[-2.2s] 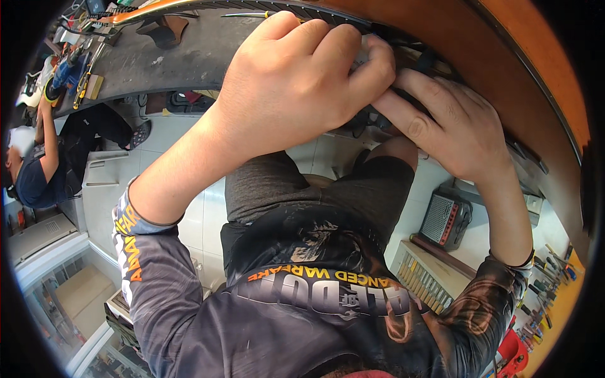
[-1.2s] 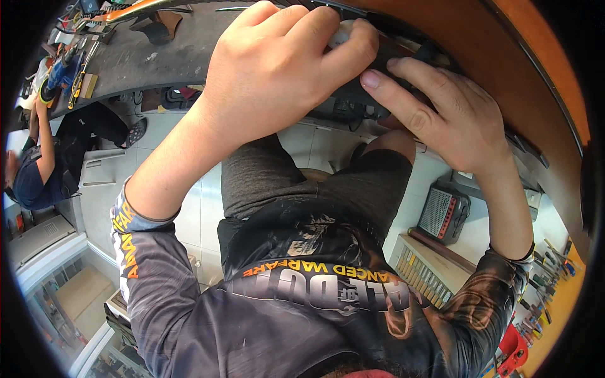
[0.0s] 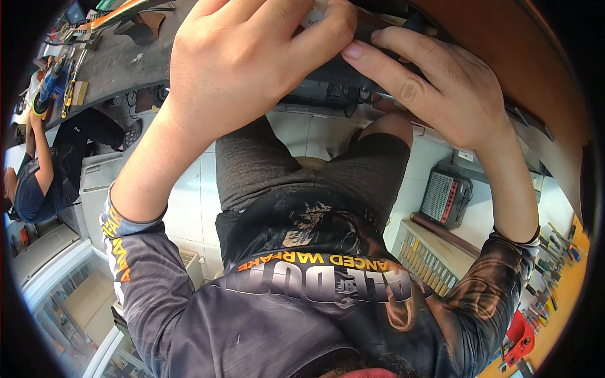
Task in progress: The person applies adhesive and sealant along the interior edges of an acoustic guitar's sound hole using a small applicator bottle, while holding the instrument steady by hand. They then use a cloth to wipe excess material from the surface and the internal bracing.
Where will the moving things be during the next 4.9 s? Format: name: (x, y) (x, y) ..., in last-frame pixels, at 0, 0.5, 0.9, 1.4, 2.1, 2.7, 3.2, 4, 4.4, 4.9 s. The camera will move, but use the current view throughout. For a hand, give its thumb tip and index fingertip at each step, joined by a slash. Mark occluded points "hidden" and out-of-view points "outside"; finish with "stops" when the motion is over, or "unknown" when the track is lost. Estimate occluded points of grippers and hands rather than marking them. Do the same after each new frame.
small white glue bottle with blue tip: (315, 13) (314, 16) (317, 21) (317, 18) (306, 20) (318, 14) (327, 21) (329, 24) (343, 26) (350, 29)
left hand: (323, 29)/(343, 6) (326, 29)/(347, 7) (304, 55)/(340, 11) (302, 60)/(338, 7) (304, 83)/(330, 5) (325, 34)/(346, 7) (313, 47)/(347, 12) (313, 50)/(345, 14) (331, 55)/(359, 20) (344, 55)/(363, 25)
right hand: (393, 96)/(347, 57) (398, 93)/(346, 59) (399, 95)/(347, 64) (390, 90)/(344, 58) (384, 91)/(344, 61) (393, 100)/(349, 58) (393, 94)/(347, 62) (391, 95)/(345, 64) (393, 95)/(352, 64) (390, 94)/(352, 70)

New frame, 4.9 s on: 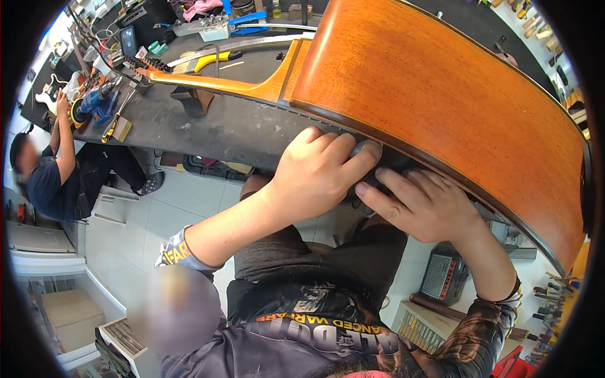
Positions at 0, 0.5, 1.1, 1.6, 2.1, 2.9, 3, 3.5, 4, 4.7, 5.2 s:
small white glue bottle with blue tip: (362, 149) (368, 153) (334, 156) (211, 114) (232, 68) (236, 50) (228, 62) (290, 142) (349, 193) (324, 200) (305, 211)
acoustic guitar: (440, 118) (440, 118) (440, 118) (440, 118) (443, 103) (443, 89) stops
left hand: (356, 169)/(371, 147) (347, 165)/(365, 141) (347, 164)/(331, 150) (204, 126)/(211, 103) (226, 73)/(231, 70) (232, 51)/(241, 47) (219, 72)/(227, 60) (279, 146)/(289, 134) (340, 201)/(347, 186) (295, 188)/(306, 173) (305, 210)/(319, 199)
right hand: (386, 200)/(360, 185) (385, 204)/(361, 184) (394, 197)/(359, 177) (397, 185)/(366, 163) (404, 159)/(377, 138) (411, 113)/(410, 95) (410, 116)/(412, 98) (414, 152)/(435, 133) (341, 196)/(340, 170) (323, 197)/(311, 195) (309, 203)/(296, 207)

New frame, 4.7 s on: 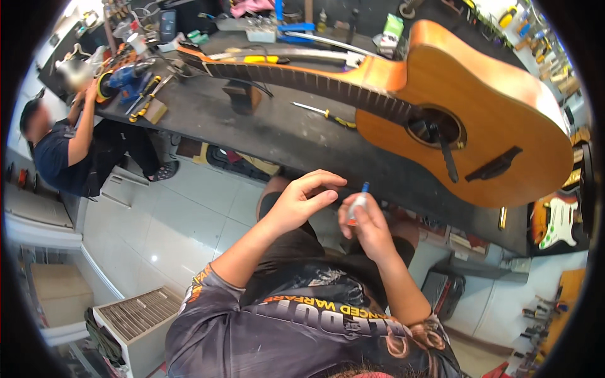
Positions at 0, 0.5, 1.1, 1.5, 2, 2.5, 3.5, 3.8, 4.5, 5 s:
small white glue bottle with blue tip: (357, 206) (337, 214) (373, 209) (384, 220) (392, 225) (419, 234) (410, 230) (396, 211) (385, 189) (336, 179)
left hand: (335, 193)/(344, 181) (339, 213)/(350, 205) (373, 212)/(382, 202) (384, 227)/(393, 213) (397, 231)/(406, 220) (418, 236)/(420, 227) (414, 221)/(419, 224) (395, 200)/(404, 200) (384, 194)/(395, 181) (330, 185)/(332, 169)
right hand: (358, 203)/(346, 200) (340, 207)/(327, 210) (365, 224)/(357, 212) (396, 224)/(383, 228) (397, 231)/(404, 218) (422, 241)/(429, 224) (417, 238)/(417, 220) (407, 220)/(405, 205) (399, 205)/(395, 214) (338, 190)/(342, 180)

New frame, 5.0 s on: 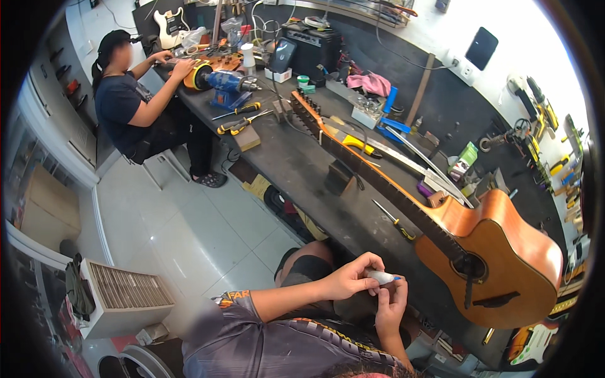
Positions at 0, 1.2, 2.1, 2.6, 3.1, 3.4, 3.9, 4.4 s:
pink cloth: (370, 84) (370, 84) (389, 84) (384, 85) stops
left hand: (376, 280)/(382, 268) (346, 88)/(348, 88) (370, 67)/(378, 64) (356, 86)/(360, 89) (364, 84)/(360, 86) (350, 84)/(353, 84) (363, 74)/(362, 75) (372, 71)/(372, 76)
right hand: (381, 285)/(386, 278) (373, 271)/(382, 262) stops

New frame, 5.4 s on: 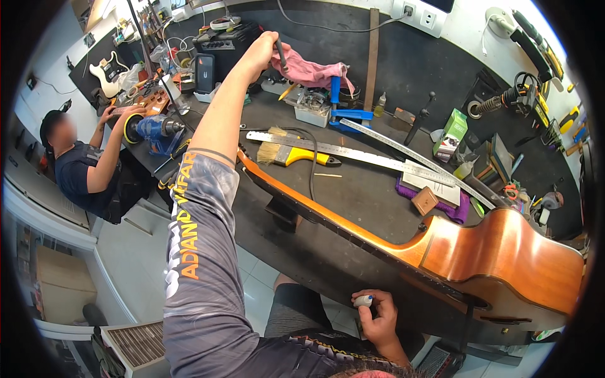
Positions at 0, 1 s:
pink cloth: (310, 71) (315, 83)
slim dark hand tool: (281, 53) (196, 109)
left hand: (275, 31)/(286, 38) (176, 84)/(197, 80)

